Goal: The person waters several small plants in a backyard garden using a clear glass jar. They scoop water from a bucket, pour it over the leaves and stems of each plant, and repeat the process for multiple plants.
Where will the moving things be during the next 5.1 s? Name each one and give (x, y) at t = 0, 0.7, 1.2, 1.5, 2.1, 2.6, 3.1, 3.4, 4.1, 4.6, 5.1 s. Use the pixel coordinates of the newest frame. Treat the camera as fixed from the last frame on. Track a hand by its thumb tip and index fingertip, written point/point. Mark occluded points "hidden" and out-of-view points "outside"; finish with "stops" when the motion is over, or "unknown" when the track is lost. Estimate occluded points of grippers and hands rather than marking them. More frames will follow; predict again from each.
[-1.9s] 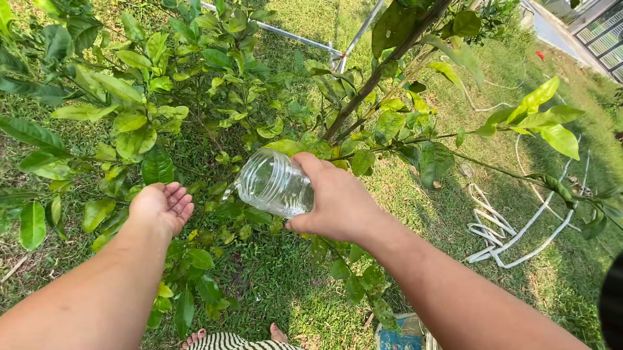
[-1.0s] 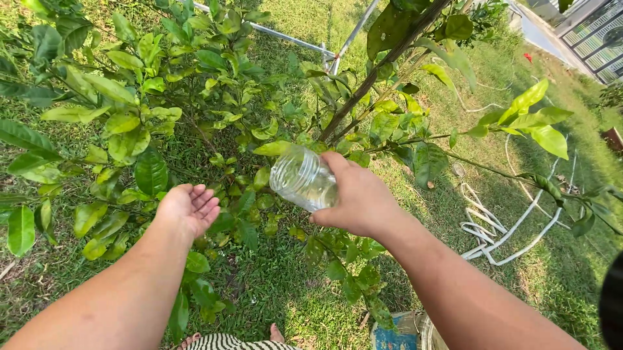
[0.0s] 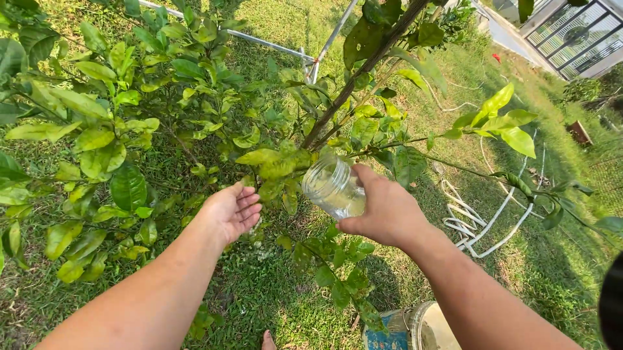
clear glass jar: (336, 189) (268, 228) (253, 253) (208, 239) (311, 175) (249, 243) (283, 206) (291, 171) (295, 181) (270, 174) (256, 191)
left hand: (238, 183)/(250, 192) (191, 221)/(204, 221) (146, 256)/(158, 257) (139, 241)/(152, 242) (250, 164)/(251, 167) (260, 249)/(250, 212) (280, 240)/(283, 177) (295, 207)/(276, 142) (282, 210)/(292, 149) (275, 213)/(254, 144) (267, 233)/(242, 158)
right hand: (336, 227)/(353, 172) (284, 270)/(282, 200) (274, 295)/(265, 224) (240, 280)/(226, 209) (290, 207)/(316, 159) (241, 285)/(246, 227) (288, 203)/(281, 204) (294, 170)/(286, 177) (307, 188)/(300, 189) (323, 153)/(312, 151) (369, 146)/(362, 147)

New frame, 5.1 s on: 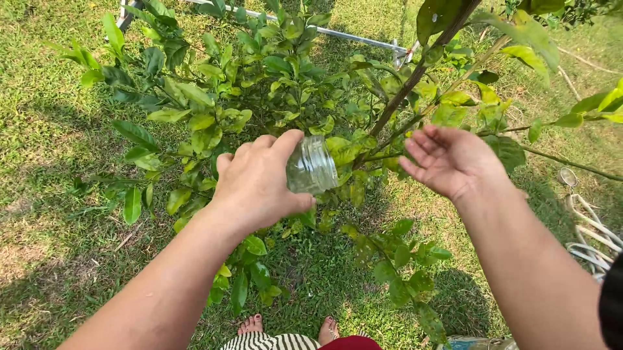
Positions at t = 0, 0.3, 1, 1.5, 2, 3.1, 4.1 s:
clear glass jar: (309, 165) (334, 184) (202, 177) (250, 178) (163, 164) (280, 174) (268, 74)
left hand: (314, 206)/(300, 135) (320, 212)/(345, 152) (221, 214)/(184, 148) (234, 208)/(258, 148) (180, 204)/(137, 131) (196, 152)/(228, 162) (226, 105)/(239, 105)
right hand: (439, 129)/(430, 128) (348, 194)/(338, 193) outside (273, 183)/(264, 186) (270, 75)/(260, 75) (279, 213)/(289, 149) (298, 106)/(258, 34)

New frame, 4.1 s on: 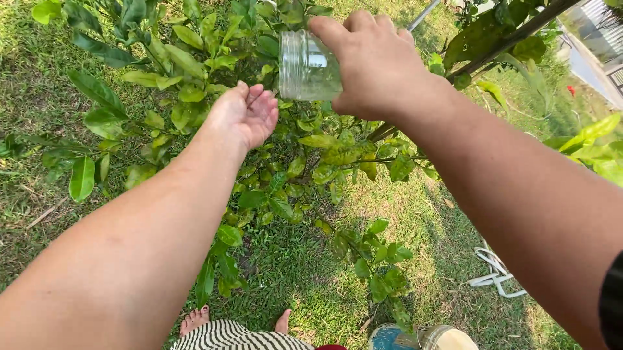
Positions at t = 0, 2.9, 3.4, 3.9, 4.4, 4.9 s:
clear glass jar: (313, 66) hidden hidden outside outside outside
right hand: (339, 106)/(312, 21) outside outside outside outside outside

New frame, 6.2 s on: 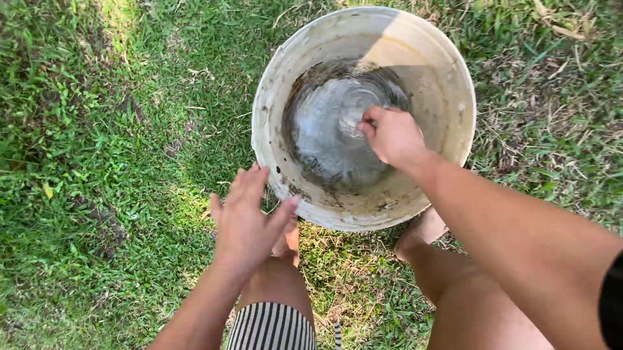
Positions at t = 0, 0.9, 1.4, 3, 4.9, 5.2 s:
clear glass jar: (358, 117) (602, 90) hidden hidden hidden hidden
blue and cream plastic bucket: (363, 119) (351, 132) (364, 141) outside hidden hidden
left hand: (300, 199)/(266, 170) (314, 85)/(304, 84) (454, 215)/(440, 213) outside unknown
right hand: (365, 126)/(365, 121) (610, 147)/(619, 139) unknown

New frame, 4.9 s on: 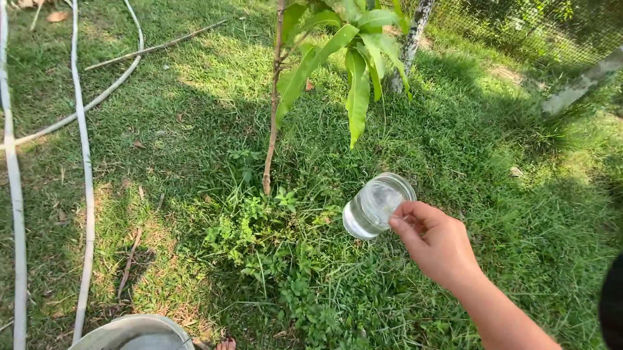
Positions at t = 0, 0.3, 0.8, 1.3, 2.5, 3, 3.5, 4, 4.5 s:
clear glass jar: (377, 206) (393, 219) (375, 212) (312, 113) outside outside outside outside outside
left hand: (133, 331)/(120, 330) (241, 270)/(218, 238) (369, 253)/(337, 173) (319, 142)/(311, 102) outside (317, 24)/(326, 23) (317, 15)/(326, 14) outside (257, 17)/(267, 14)
right hand: (394, 224)/(396, 221) (408, 237)/(410, 233) (389, 229)/(390, 225) (325, 126)/(326, 115) (359, 9)/outside (357, 8)/outside outside outside (391, 11)/outside

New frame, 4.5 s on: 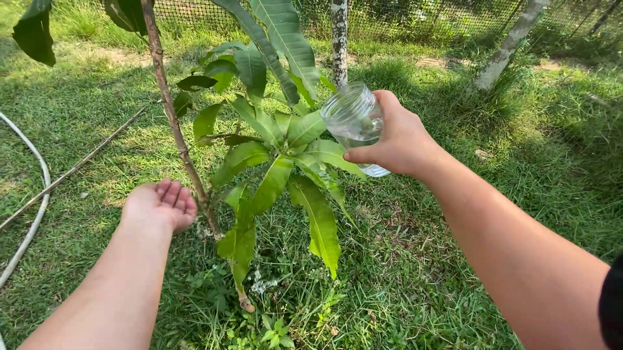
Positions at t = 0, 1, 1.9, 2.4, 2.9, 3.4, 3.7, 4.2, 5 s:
clear glass jar: (357, 127) (263, 92) (245, 94) (223, 102) (222, 91) (205, 103) (213, 127) (240, 220) (221, 206)
left hand: (154, 189)/(167, 183) (208, 129)/(218, 121) (203, 120)/(210, 114) (153, 164)/(160, 155) (178, 119)/(185, 116) (161, 147)/(170, 138) (181, 153)/(191, 148) (186, 217)/(203, 214) (165, 215)/(181, 212)
right hand: (342, 155)/(369, 102) (264, 139)/(273, 64) (250, 137)/(257, 68) (228, 145)/(232, 72) (229, 134)/(234, 68) (217, 148)/(216, 75) (232, 170)/(222, 105) (248, 254)/(250, 194) (231, 243)/(233, 180)

